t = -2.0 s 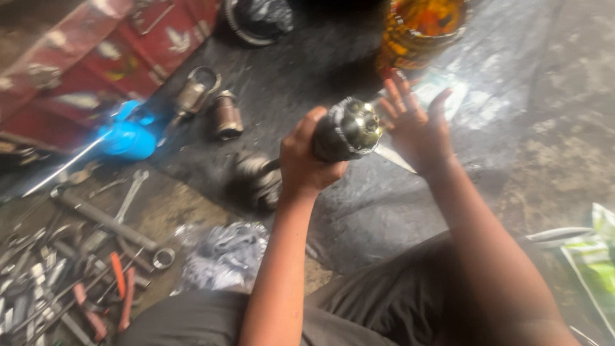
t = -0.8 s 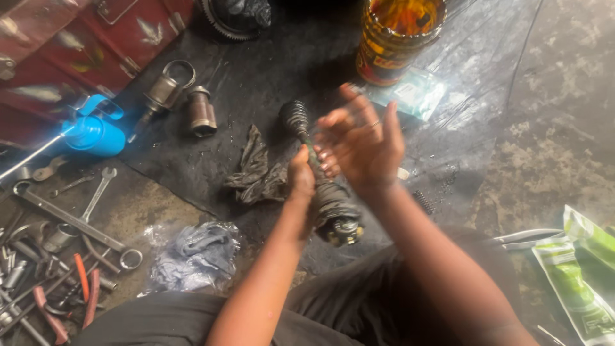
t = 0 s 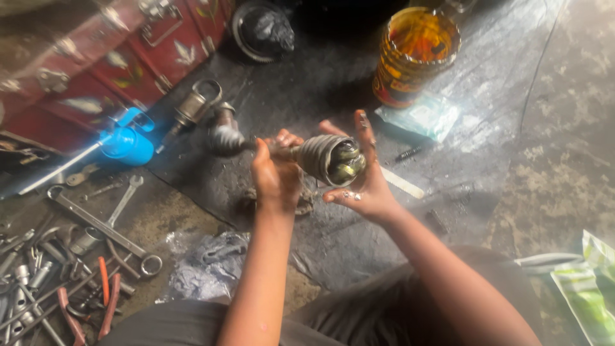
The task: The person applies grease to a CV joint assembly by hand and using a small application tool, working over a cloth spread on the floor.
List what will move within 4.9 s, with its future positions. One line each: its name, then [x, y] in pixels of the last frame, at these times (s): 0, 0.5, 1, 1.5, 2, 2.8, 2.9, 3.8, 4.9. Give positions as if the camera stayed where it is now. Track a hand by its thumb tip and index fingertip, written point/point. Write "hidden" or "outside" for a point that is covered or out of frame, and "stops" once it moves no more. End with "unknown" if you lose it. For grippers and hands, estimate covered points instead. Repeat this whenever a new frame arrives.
CV axle shaft with ribbed rubber boots: [290, 153] [321, 151] [307, 165] [306, 157] [295, 152] [294, 145] [296, 146] [296, 154] [290, 164]
left hand: [255, 138]/[271, 142] [299, 158]/[291, 150] [331, 155]/[330, 146] [325, 145]/[322, 135] [309, 141]/[304, 135] [314, 139]/[305, 132] [313, 143]/[313, 138] [313, 161]/[315, 148] [306, 182]/[306, 117]
right hand: [322, 203]/[362, 111] [340, 179]/[388, 96] [320, 204]/[350, 113] [319, 196]/[343, 109] [360, 157]/[342, 142] [369, 166]/[328, 144] [375, 163]/[329, 138] [360, 173]/[326, 155] [349, 193]/[332, 176]

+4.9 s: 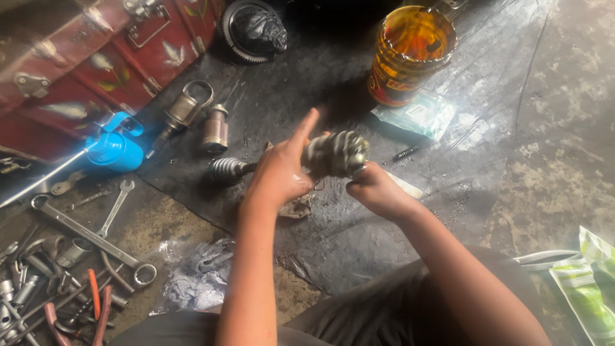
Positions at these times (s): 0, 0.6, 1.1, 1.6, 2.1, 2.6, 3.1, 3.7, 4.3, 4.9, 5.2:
CV axle shaft with ribbed rubber boots: [293, 162] [298, 155] [292, 160] [297, 161] [302, 161] [299, 162] [302, 141] [305, 139] [317, 145] stops
left hand: [309, 180]/[310, 115] [323, 148]/[311, 112] [329, 169]/[327, 109] [338, 173]/[320, 110] [339, 151]/[321, 122] [343, 164]/[332, 115] [333, 147]/[306, 103] [338, 153]/[309, 110] [349, 157]/[338, 117] stops
right hand: [352, 191]/[335, 175] [343, 190]/[328, 164] [344, 191]/[325, 172] [358, 183]/[339, 167] [356, 186]/[336, 169] [359, 182]/[334, 155] [396, 163]/[377, 119] [462, 86]/[450, 40] [468, 113]/[446, 79] [395, 108]/[413, 59] [409, 84]/[429, 34]

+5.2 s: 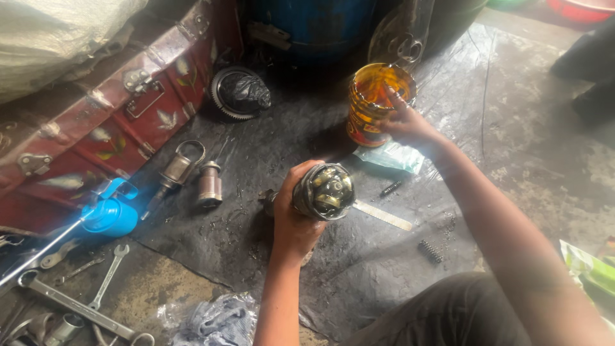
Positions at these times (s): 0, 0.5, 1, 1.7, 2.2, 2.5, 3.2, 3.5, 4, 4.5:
CV axle shaft with ribbed rubber boots: [307, 194] [315, 196] [310, 192] [305, 197] [315, 199] [295, 201] [300, 206] [303, 205] [300, 210] [303, 216]
left hand: [340, 201]/[323, 165] [346, 204]/[334, 167] [345, 205]/[325, 163] [347, 209]/[322, 167] [352, 204]/[331, 170] [333, 212]/[338, 184] [342, 220]/[341, 191] [334, 220]/[343, 195] [352, 205]/[333, 185] [339, 228]/[331, 169]
right hand: [379, 126]/[388, 84] [391, 122]/[380, 97] [385, 122]/[399, 93] [387, 164]/[377, 154] [386, 212]/[367, 214] [360, 227]/[338, 211] [347, 228]/[343, 220] [340, 246]/[333, 231] [341, 249]/[356, 261] [349, 236]/[351, 244]

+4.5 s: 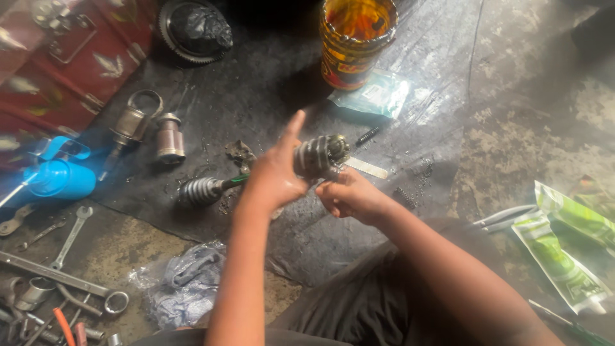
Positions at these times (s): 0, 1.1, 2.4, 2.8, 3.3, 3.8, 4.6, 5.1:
CV axle shaft with ribbed rubber boots: [269, 173] [268, 179] [278, 177] [270, 181] [281, 175] [280, 172] [251, 166] [262, 167]
left hand: [310, 183]/[298, 119] [313, 169]/[305, 137] [314, 155]/[299, 134] [314, 185]/[300, 122] [311, 156]/[301, 130] [314, 157]/[296, 128] [281, 153]/[249, 118] [289, 160]/[270, 121]
right hand: [319, 191]/[322, 199] [319, 193]/[307, 185] [332, 185]/[340, 196] [328, 190]/[323, 192] [338, 189]/[346, 201] [335, 193]/[332, 181] [366, 138]/[381, 90] [406, 53]/[374, 5]

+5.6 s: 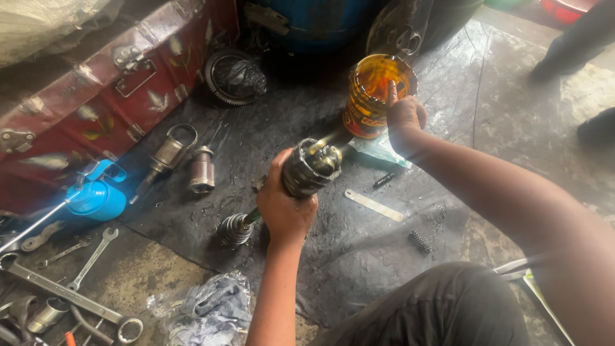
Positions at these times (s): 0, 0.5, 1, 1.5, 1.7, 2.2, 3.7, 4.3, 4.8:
CV axle shaft with ribbed rubber boots: [281, 194] [280, 194] [283, 196] [294, 198] [294, 200] [296, 199] [304, 199] [309, 200] [312, 199]
left hand: [305, 177]/[292, 148] [305, 181]/[292, 147] [320, 183]/[303, 151] [317, 195]/[322, 160] [317, 202]/[322, 166] [318, 197]/[324, 163] [325, 202]/[328, 169] stops
right hand: [416, 122]/[390, 82] [405, 151]/[390, 135] [423, 151]/[359, 145] [415, 177]/[360, 172] [395, 177]/[360, 173] [357, 196]/[351, 171] [368, 196]/[355, 170] [386, 181]/[352, 167] [384, 179]/[349, 166]

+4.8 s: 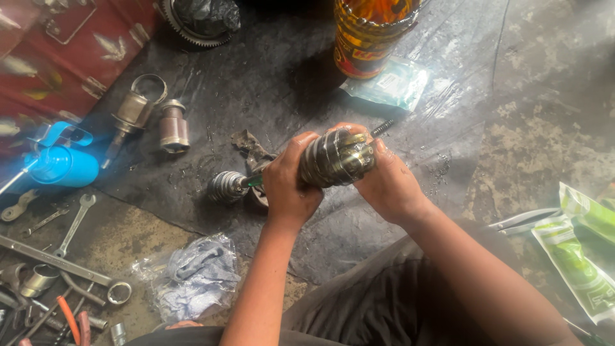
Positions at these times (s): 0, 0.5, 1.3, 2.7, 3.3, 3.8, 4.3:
CV axle shaft with ribbed rubber boots: [294, 171] [295, 174] [300, 179] [297, 178] [296, 186] [298, 188] [279, 168]
left hand: [315, 168]/[316, 137] [321, 171]/[320, 136] [330, 181]/[334, 142] [328, 187]/[340, 148] [331, 192]/[340, 163] [330, 194]/[339, 158] [312, 165]/[314, 131]
right hand: [377, 147]/[337, 131] [388, 149]/[359, 137] [391, 150]/[368, 137] [367, 163]/[337, 150] [364, 220]/[328, 166] [384, 217]/[344, 178] [398, 102]/[404, 70]

